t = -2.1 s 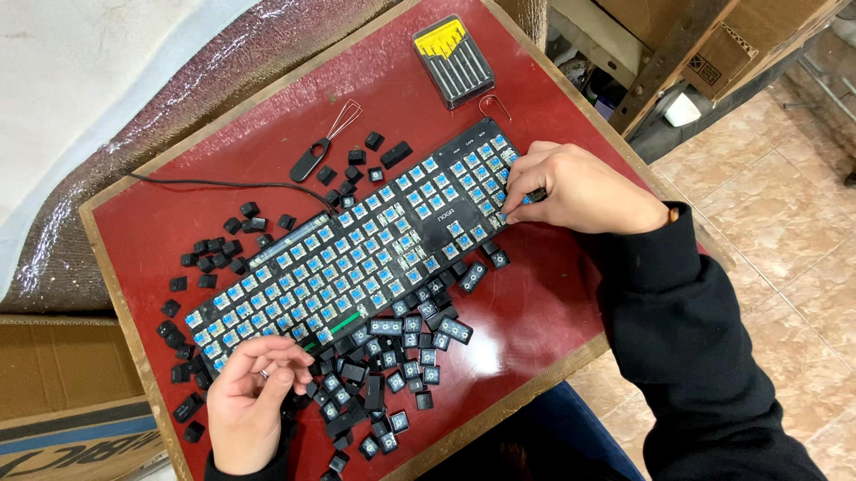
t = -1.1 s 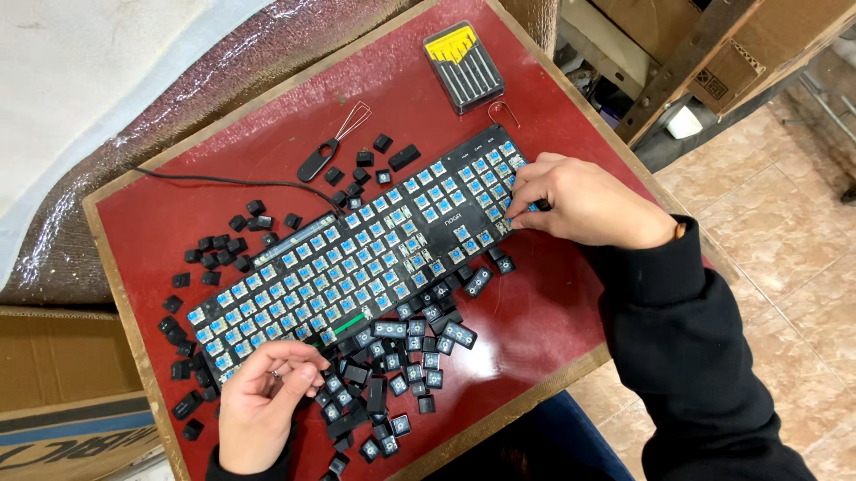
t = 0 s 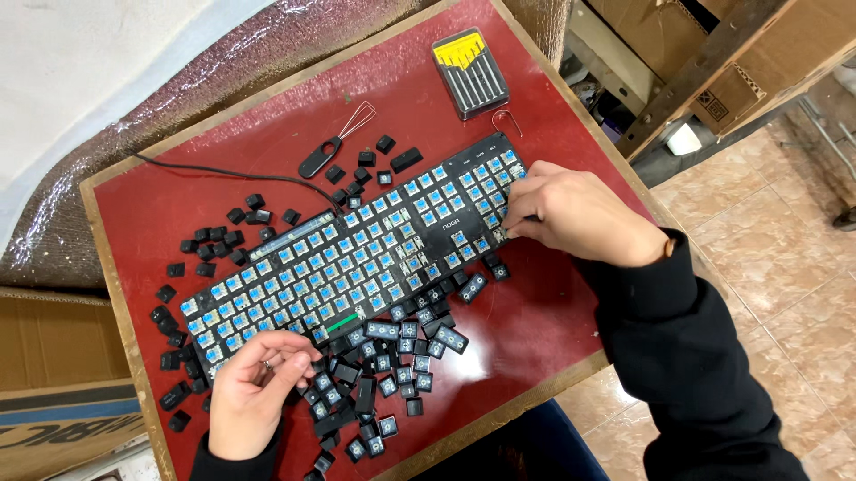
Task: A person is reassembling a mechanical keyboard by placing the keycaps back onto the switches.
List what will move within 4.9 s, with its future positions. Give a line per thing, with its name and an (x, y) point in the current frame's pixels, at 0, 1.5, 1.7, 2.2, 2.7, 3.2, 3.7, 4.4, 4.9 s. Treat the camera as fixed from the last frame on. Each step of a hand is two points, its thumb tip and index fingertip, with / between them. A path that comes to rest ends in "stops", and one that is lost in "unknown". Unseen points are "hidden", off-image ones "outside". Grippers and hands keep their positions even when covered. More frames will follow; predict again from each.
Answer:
left hand: (304, 357)/(310, 346) (331, 345)/(323, 305) (332, 347)/(322, 304) (336, 346)/(323, 306) (334, 345)/(322, 304) (338, 340)/(322, 306) stops
right hand: (509, 233)/(515, 235) (507, 244)/(504, 235) (511, 249)/(502, 233) (508, 242)/(504, 234) (508, 233)/(512, 236) (509, 237)/(515, 237) (512, 252)/(503, 226) (509, 241)/(510, 235) (514, 245)/(510, 234)

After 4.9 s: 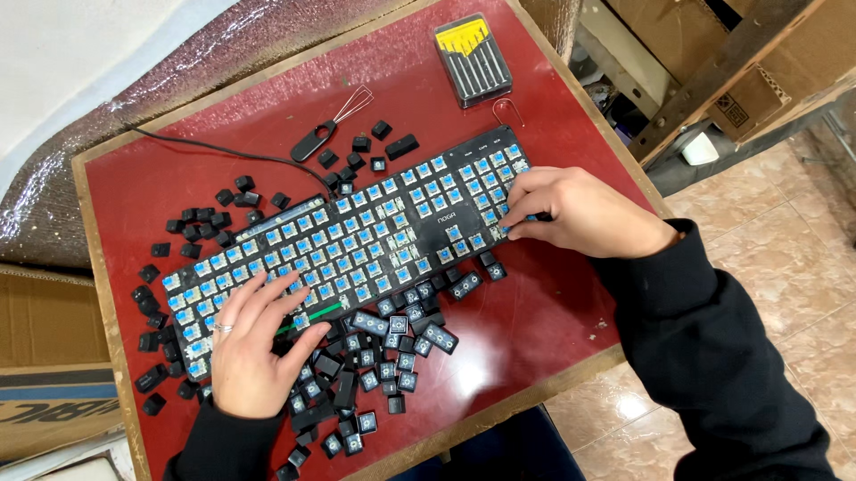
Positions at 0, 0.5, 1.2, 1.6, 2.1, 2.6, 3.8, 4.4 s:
left hand: (323, 328)/(306, 294) (319, 331)/(306, 297) (252, 317)/(252, 288) (138, 336)/(152, 292) (177, 313)/(181, 293) (143, 321)/(137, 299) (191, 384)/(194, 369) (277, 369)/(268, 363)
right hand: (509, 240)/(506, 228) (510, 238)/(503, 231) (515, 262)/(497, 231) (496, 235)/(488, 210) (404, 241)/(395, 226) (401, 250)/(392, 240) (399, 248)/(393, 242) (395, 260)/(389, 250)

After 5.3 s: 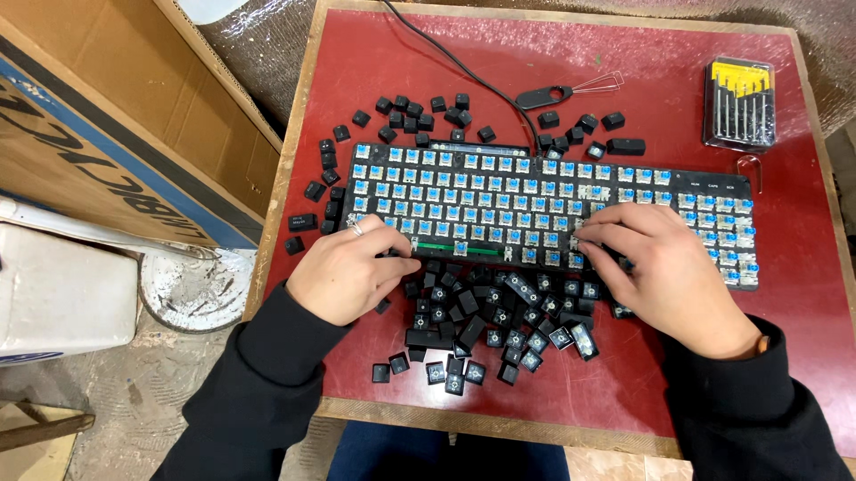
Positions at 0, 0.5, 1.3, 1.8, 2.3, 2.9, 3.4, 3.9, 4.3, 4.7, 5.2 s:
small square black keycap: hidden hidden hidden hidden (398, 291) (349, 144) (360, 140) (362, 145) (365, 149) stops
left hand: (406, 265)/(414, 263) (409, 277)/(411, 273) (402, 289)/(414, 284) (413, 309)/(420, 278) (417, 298)/(409, 278) (352, 154)/(353, 143) (362, 147)/(368, 130) (363, 145)/(371, 133) (362, 149)/(372, 139) (369, 149)/(379, 147) (359, 156)/(368, 139)

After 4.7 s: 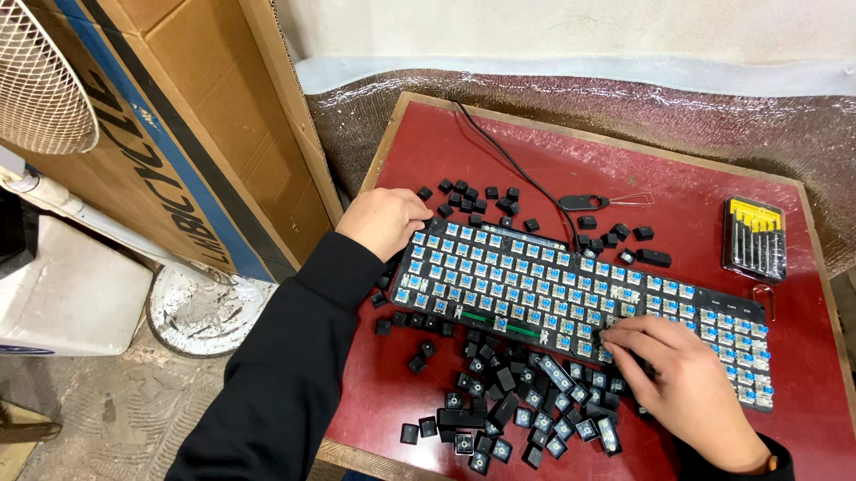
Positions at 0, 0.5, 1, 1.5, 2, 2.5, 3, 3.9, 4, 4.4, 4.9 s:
left hand: (424, 220)/(432, 220) (416, 225)/(427, 213) (419, 223)/(437, 209) (429, 220)/(436, 212) (429, 206)/(428, 202) (426, 205)/(429, 201) (425, 204)/(429, 202) (475, 253)/(482, 253) (474, 254)/(484, 254) (491, 281)/(498, 280) (489, 365)/(511, 372)

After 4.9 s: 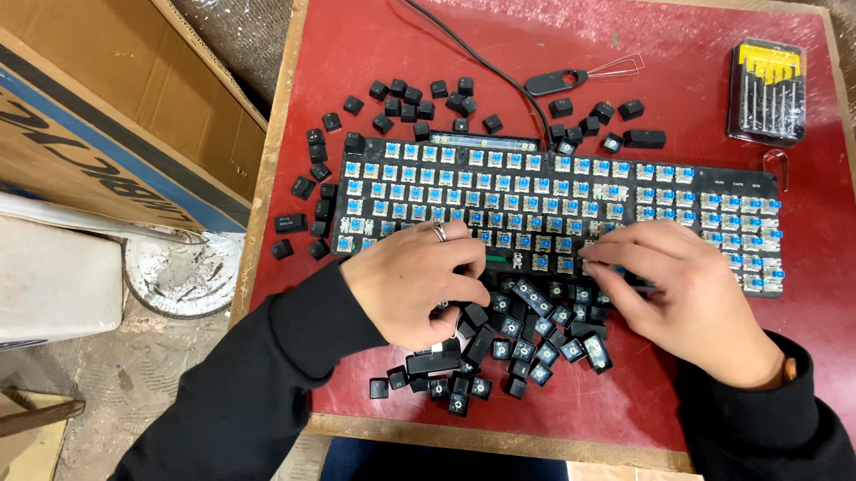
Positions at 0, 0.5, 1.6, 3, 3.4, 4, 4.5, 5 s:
wide black backspace keycap: (532, 298) (534, 301) (534, 283) (560, 272) (630, 195) (616, 190) (644, 204) (620, 189)
left hand: (457, 302)/(483, 305) (487, 285)/(477, 275) (513, 277)/(514, 271) (518, 290)/(524, 262) (500, 267)/(509, 248) (498, 276)/(511, 252) (496, 272)/(508, 249) (501, 275)/(505, 265)
right hand: (588, 271)/(586, 258) (537, 332)/(528, 291) (555, 284)/(539, 278) (566, 291)/(567, 265) (640, 213)/(645, 184) (626, 204)/(628, 180) (668, 220)/(650, 197) (634, 199)/(632, 181)

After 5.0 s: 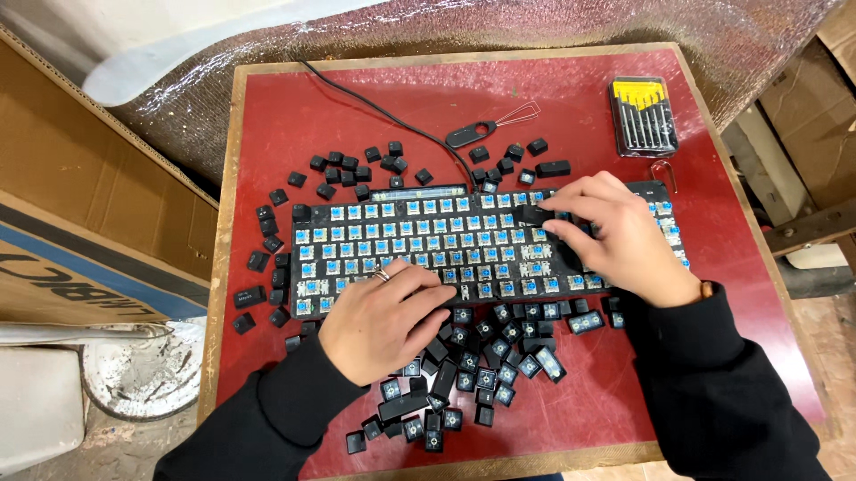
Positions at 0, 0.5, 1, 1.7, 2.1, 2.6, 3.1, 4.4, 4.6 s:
left hand: (447, 308)/(450, 299) (445, 309)/(447, 303) (443, 310)/(451, 299) (444, 310)/(454, 299) (443, 306)/(449, 294) (431, 293)/(439, 283) (427, 292)/(441, 274) (430, 297)/(439, 275) (433, 299)/(439, 274)
right hand: (549, 221)/(543, 206) (546, 221)/(534, 210) (548, 220)/(535, 216) (550, 219)/(538, 218) (568, 221)/(535, 217) (551, 220)/(544, 204) (506, 329)/(509, 305) (508, 371)/(540, 358) (508, 375)/(538, 361)

